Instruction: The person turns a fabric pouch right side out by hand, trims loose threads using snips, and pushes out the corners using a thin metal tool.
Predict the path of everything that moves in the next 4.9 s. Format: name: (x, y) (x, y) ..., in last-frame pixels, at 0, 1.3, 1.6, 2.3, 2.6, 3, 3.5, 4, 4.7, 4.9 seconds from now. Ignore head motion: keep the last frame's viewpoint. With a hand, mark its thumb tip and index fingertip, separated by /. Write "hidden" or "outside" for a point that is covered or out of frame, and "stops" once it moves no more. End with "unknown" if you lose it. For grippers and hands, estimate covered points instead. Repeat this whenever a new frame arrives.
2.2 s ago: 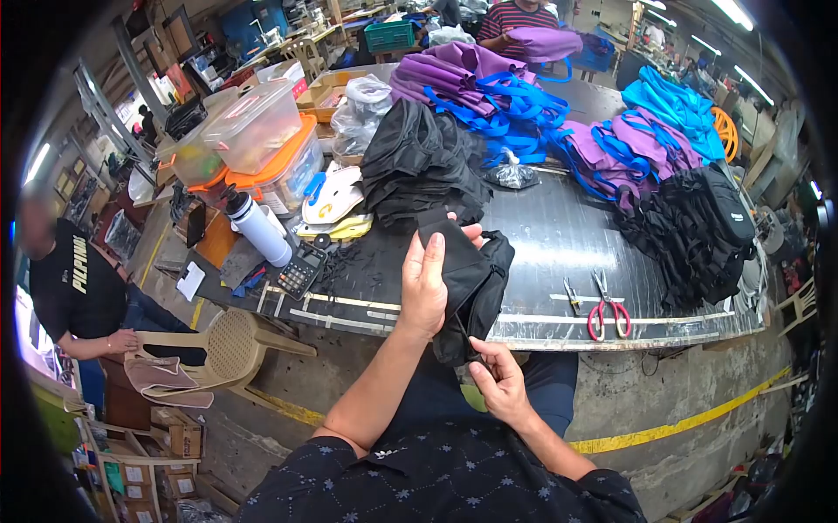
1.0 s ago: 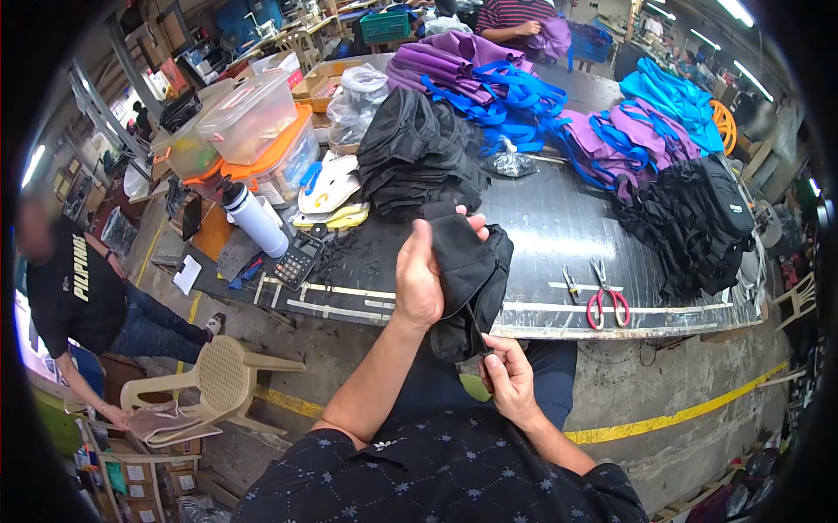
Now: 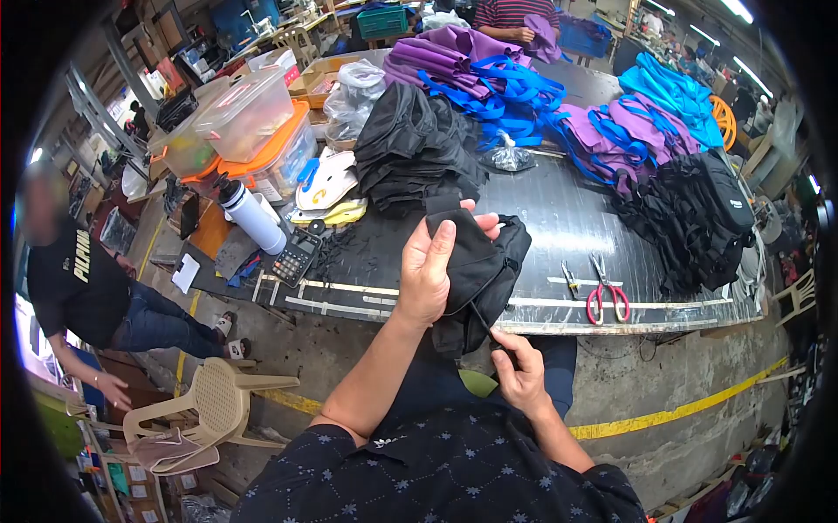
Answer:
black fabric pouch with strap: (477, 272) (477, 275) (472, 268) (464, 261) (475, 276) (482, 275) (445, 254) (455, 262) stops
thin metal tool with black handle: (483, 322) (486, 317) (486, 326) (492, 320) (489, 324) (485, 324) (485, 322) (536, 279) (539, 268) (539, 268)
left hand: (448, 222)/(467, 203) (457, 229)/(471, 216) (443, 220)/(448, 195) (409, 195)/(447, 182) (440, 216)/(473, 201) (439, 222)/(478, 210) (382, 186)/(408, 183) (395, 221)/(419, 216) (413, 281)/(421, 291) (411, 278)/(418, 287)
right hand: (494, 350)/(494, 331) (505, 345)/(497, 325) (491, 355)/(491, 332) (502, 354)/(502, 335) (499, 355)/(500, 332) (494, 360)/(491, 336) (511, 362)/(510, 340) (537, 315)/(541, 302) (526, 303)/(535, 286) (524, 302)/(533, 287)

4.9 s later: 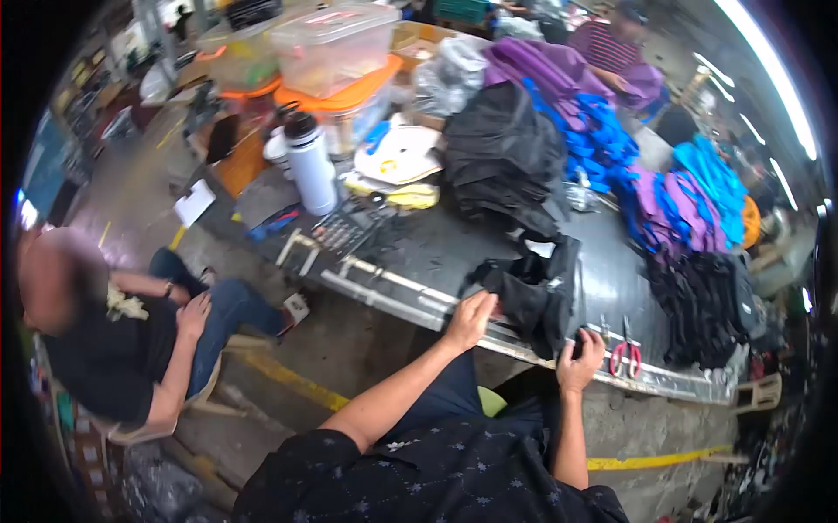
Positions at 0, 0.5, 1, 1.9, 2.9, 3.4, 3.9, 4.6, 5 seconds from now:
black fabric pouch with strap: (534, 294) (535, 294) (553, 289) (595, 294) (577, 304) (579, 285) (581, 302) (603, 289) (623, 320)
left hand: (491, 297)/(490, 306) (501, 311)/(501, 290) (528, 330)/(527, 308) (521, 323)/(527, 298) (561, 296)/(553, 288) (559, 305)/(559, 276) (531, 317)/(515, 280) (574, 296)/(580, 281) (627, 287)/(619, 275)
right hand: (571, 343)/(583, 331) (539, 355)/(572, 326) (577, 335)/(580, 322) (577, 329)/(580, 320) (568, 346)/(600, 322) (577, 324)/(591, 303) (527, 280)/(549, 281) (637, 232)/(642, 241) (665, 284)/(673, 280)

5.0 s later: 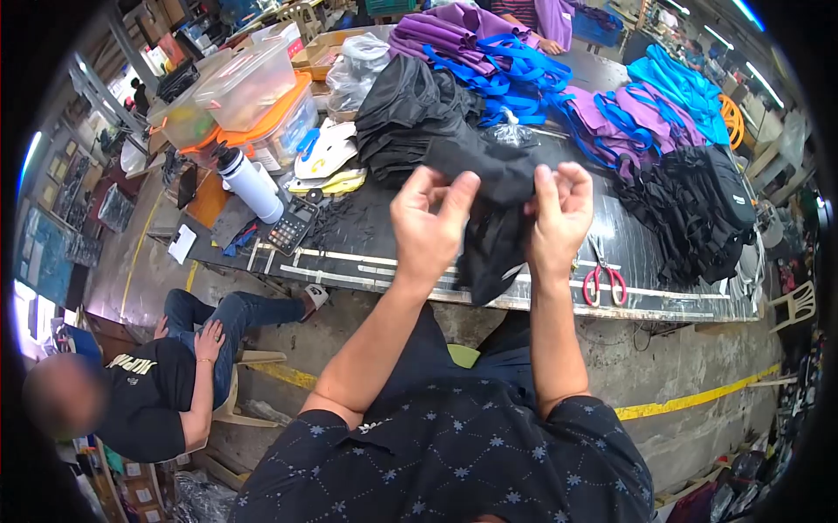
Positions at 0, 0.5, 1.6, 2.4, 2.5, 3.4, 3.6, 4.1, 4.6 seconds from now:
black fabric pouch with strap: (495, 222) (470, 271) (437, 271) (435, 220) (434, 223) (435, 225) (440, 229) (446, 230) (434, 225)
thin metal tool with black handle: (545, 250) (545, 250) (567, 240) (550, 246) (515, 252) (473, 258) (467, 264) (469, 265) (463, 249)
left hand: (472, 184)/(467, 176) (472, 218)/(453, 188) (442, 215)/(443, 222) (397, 143)/(411, 139) (392, 147)/(406, 146) (401, 167)/(422, 151) (401, 174)/(431, 158) (390, 172)/(436, 166) (370, 164)/(413, 151)
right hand: (542, 169)/(561, 164) (493, 222)/(489, 215) (551, 254)/(569, 253) (558, 286)/(561, 271) (539, 296)/(543, 283) (492, 290)/(489, 282) (476, 299)/(479, 289) (472, 294)/(483, 286) (474, 278)/(486, 267)

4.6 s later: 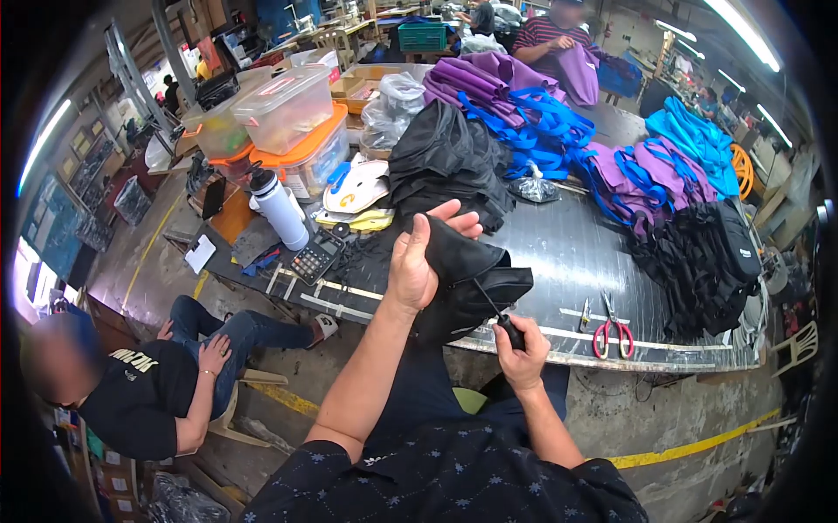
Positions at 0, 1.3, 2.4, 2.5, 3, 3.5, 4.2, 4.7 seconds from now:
left hand: (416, 213)/(454, 204) (436, 225)/(462, 210) (448, 222)/(466, 228) (448, 229)/(465, 220) (453, 228)/(467, 213) (465, 222)/(476, 217) (459, 223)/(472, 222) (466, 232)/(468, 231)
right hand: (496, 328)/(509, 319) (483, 342)/(492, 338) (492, 339)/(494, 336) (492, 339)/(498, 331) (490, 344)/(500, 330) (498, 338)/(513, 328) (509, 342)/(514, 329) (493, 341)/(492, 329)

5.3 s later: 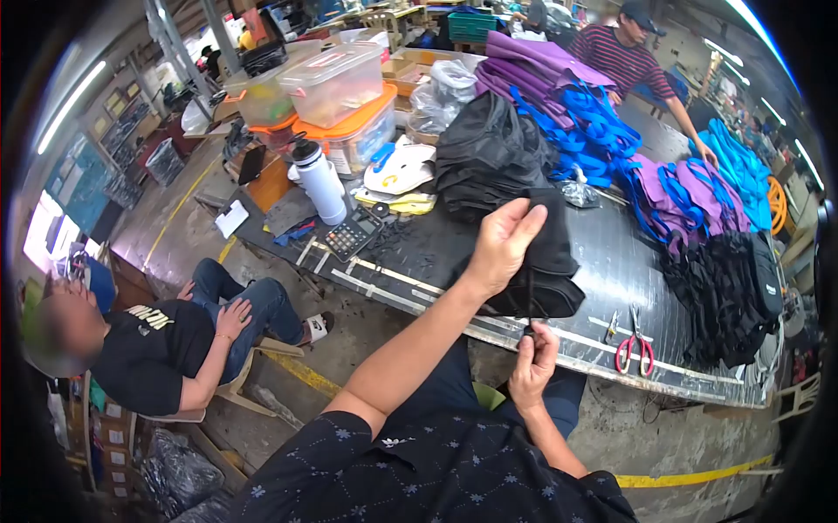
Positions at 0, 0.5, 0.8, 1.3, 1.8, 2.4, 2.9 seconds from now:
black fabric pouch with strap: (540, 265) (543, 272) (540, 277) (538, 276) (536, 280) (537, 283) (536, 287)
thin metal tool with black handle: (530, 303) (537, 307) (535, 312) (531, 311) (534, 314) (539, 322) (528, 317)
left hand: (543, 213)/(533, 228) (539, 216)/(548, 224) (537, 226)/(535, 211) (539, 232)/(536, 219) (544, 239)/(549, 232) stops
right hand: (523, 341)/(531, 326) (535, 345)/(543, 330) (532, 349)/(541, 334) (527, 350)/(535, 336) (530, 345)/(540, 333) (539, 349)/(548, 337) (531, 350)/(532, 337)

